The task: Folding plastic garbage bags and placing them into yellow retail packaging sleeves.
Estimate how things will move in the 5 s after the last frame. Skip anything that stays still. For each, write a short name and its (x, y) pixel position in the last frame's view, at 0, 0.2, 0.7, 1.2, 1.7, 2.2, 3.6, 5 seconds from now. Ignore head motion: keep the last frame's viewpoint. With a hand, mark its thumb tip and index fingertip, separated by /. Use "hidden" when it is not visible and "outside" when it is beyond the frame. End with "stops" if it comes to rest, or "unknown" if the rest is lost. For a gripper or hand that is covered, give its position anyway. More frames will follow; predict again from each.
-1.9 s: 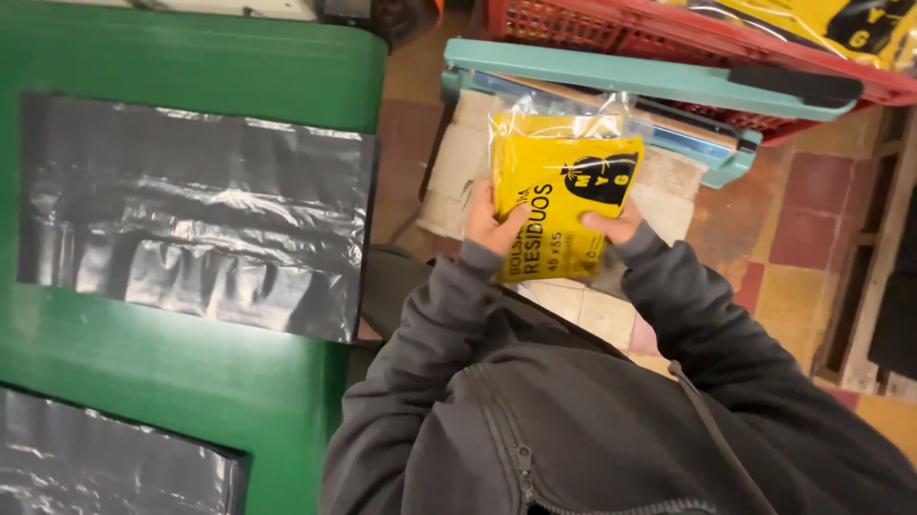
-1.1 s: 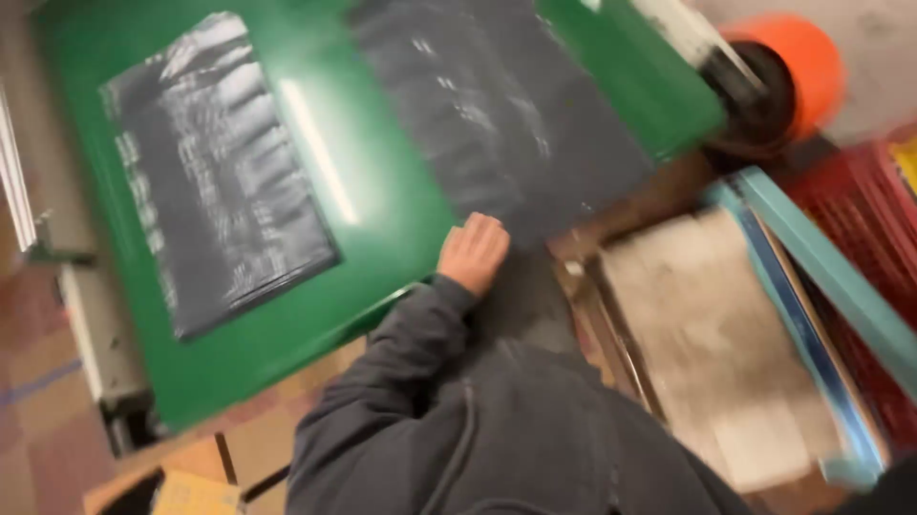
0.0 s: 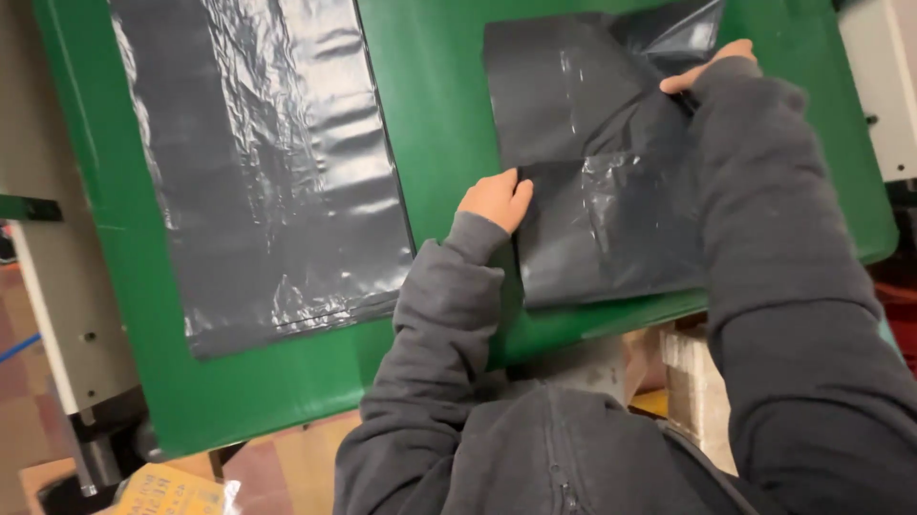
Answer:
black garbage bags: (602, 160) (601, 167) (658, 237) (657, 259) (629, 310) (636, 300) hidden (546, 309)
black garbage bags: (265, 157) (265, 157) (265, 157) (265, 157) (265, 157) (265, 157) (355, 168) (313, 273)
left hand: (530, 183)/(516, 188) (533, 179)/(517, 185) (527, 177)/(519, 177) (629, 255)/(628, 198) (567, 362)/(566, 348) (562, 279)/(539, 267) (291, 170)/(281, 162) (275, 327)/(260, 304)
right hand: (672, 82)/(746, 46) (668, 83)/(708, 62) (774, 282)/(757, 260) (635, 224)/(660, 179) (589, 369)/(583, 343) (660, 323)/(704, 322) (458, 139)/(458, 110) (351, 327)/(330, 281)

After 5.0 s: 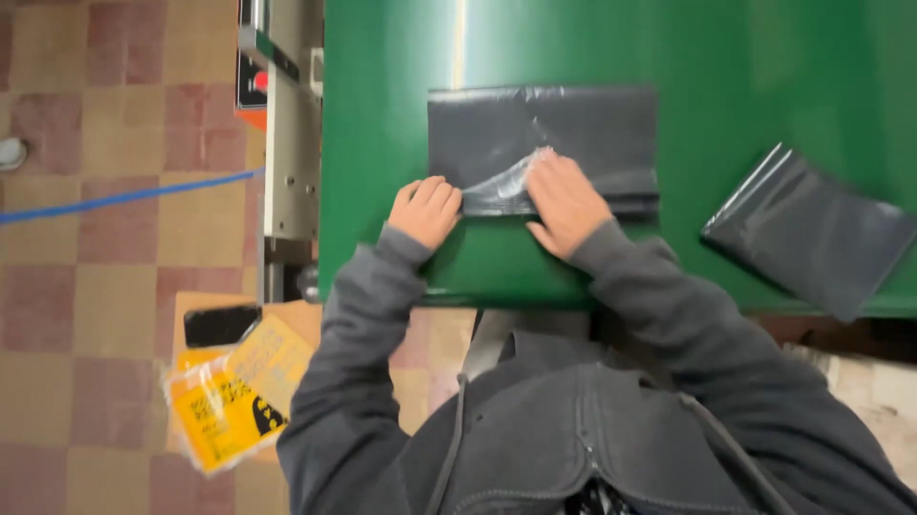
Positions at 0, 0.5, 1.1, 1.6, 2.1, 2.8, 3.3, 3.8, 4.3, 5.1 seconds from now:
black garbage bags: (545, 152) (571, 159) (693, 174) (654, 189) (625, 199) (614, 175) (609, 131) (550, 104) (557, 111) (708, 15)
yellow printed packaging sleeve: (275, 363) (275, 363) (275, 363) (274, 216) (274, 208) (495, 21) outside outside outside (642, 79)
left hand: (462, 210)/(458, 183) (523, 146)/(526, 172) (701, 117)/(702, 92) (322, 226)/(288, 220) (281, 248)/(272, 235) outside (532, 71)/(523, 48) (551, 50)/(550, 15) (549, 67)/(555, 49) (572, 80)/(573, 61)
right hand: (536, 225)/(533, 171) (609, 211)/(611, 227) (717, 149)/(756, 108) unknown

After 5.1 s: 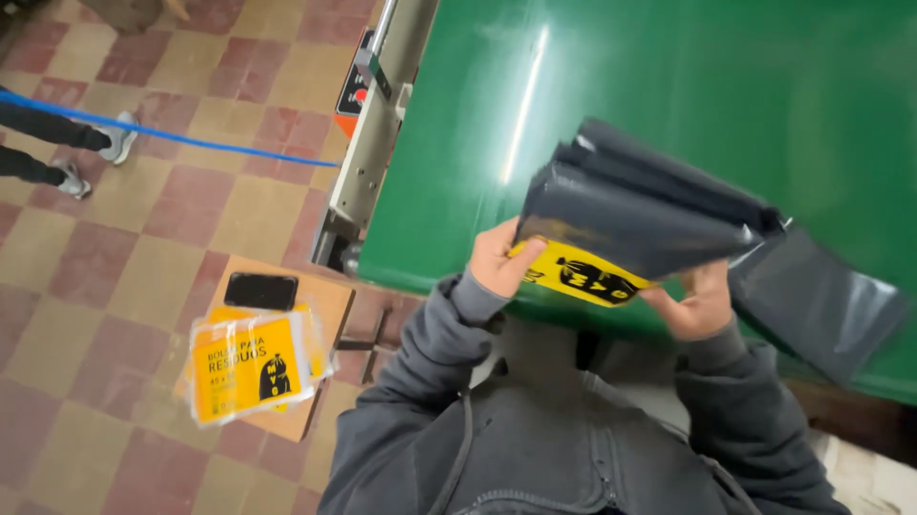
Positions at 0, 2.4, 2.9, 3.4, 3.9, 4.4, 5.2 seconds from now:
black garbage bags: (820, 300) hidden hidden (643, 267) (662, 270) (656, 322) (606, 293)
yellow printed packaging sleeve: (587, 272) hidden (497, 167) stops
yellow printed packaging sleeve: (251, 368) (249, 316) (230, 347) (333, 270) (572, 169) (593, 171) (604, 162)
left hand: (537, 245)/(537, 228) (302, 318)/(281, 315) (258, 349)/(252, 354) (432, 277)/(428, 270) (605, 225)/(602, 219) (614, 219)/(611, 217) (639, 219)/(644, 209)

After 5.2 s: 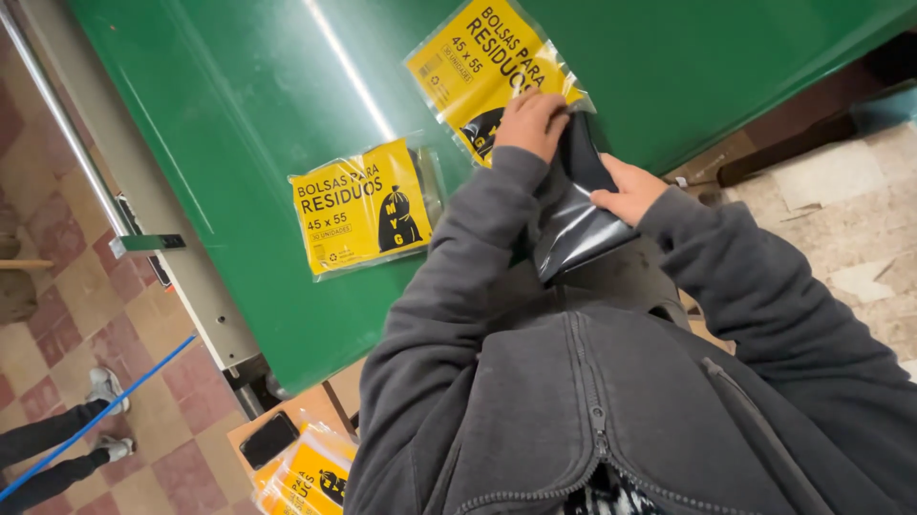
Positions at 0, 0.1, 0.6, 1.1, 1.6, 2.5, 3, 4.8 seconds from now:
black garbage bags: (585, 207) (588, 205) (563, 148) (633, 9) (736, 93) hidden hidden (726, 268)
yellow printed packaging sleeve: (364, 207) (364, 207) (364, 207) (364, 207) (364, 207) (364, 207) (364, 207) (278, 267)
yellow printed packaging sleeve: (494, 79) (500, 75) (483, 72) (528, 130) (680, 176) (728, 275) (749, 235) (771, 219)
left hand: (565, 118)/(562, 104) (572, 111)/(574, 99) (495, 154)/(496, 145) (532, 108)/(519, 79) (607, 99)/(640, 65) (719, 201)/(731, 190) (804, 129)/(796, 124) (288, 207)/(281, 193)
right hand: (592, 196)/(600, 150) (589, 190)/(590, 148) (584, 137)/(577, 80) (528, 87)/(529, 81) (747, 167)/(839, 89) (830, 260)/(837, 261) (891, 234)/outside unknown

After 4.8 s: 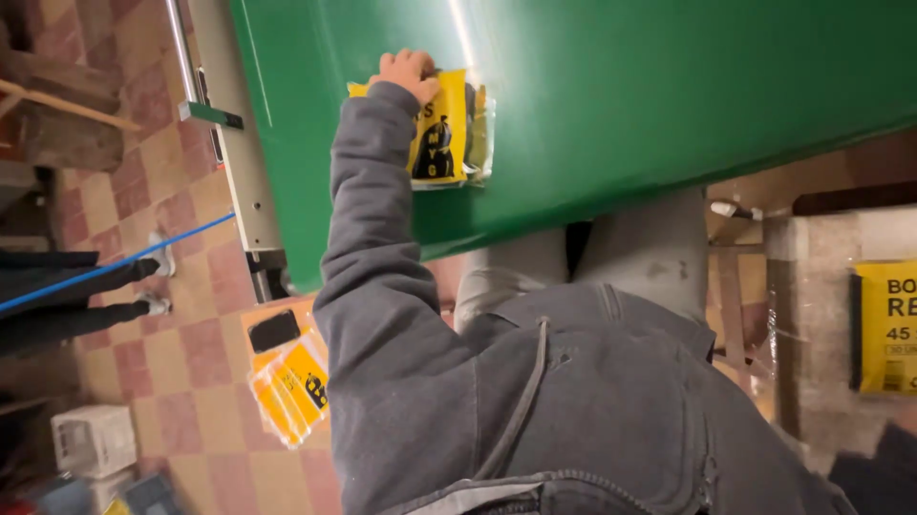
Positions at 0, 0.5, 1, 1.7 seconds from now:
yellow printed packaging sleeve: (430, 129) (543, 160) outside outside
left hand: (432, 85)/(431, 68) (499, 133)/(496, 133) (862, 336)/(870, 335) outside

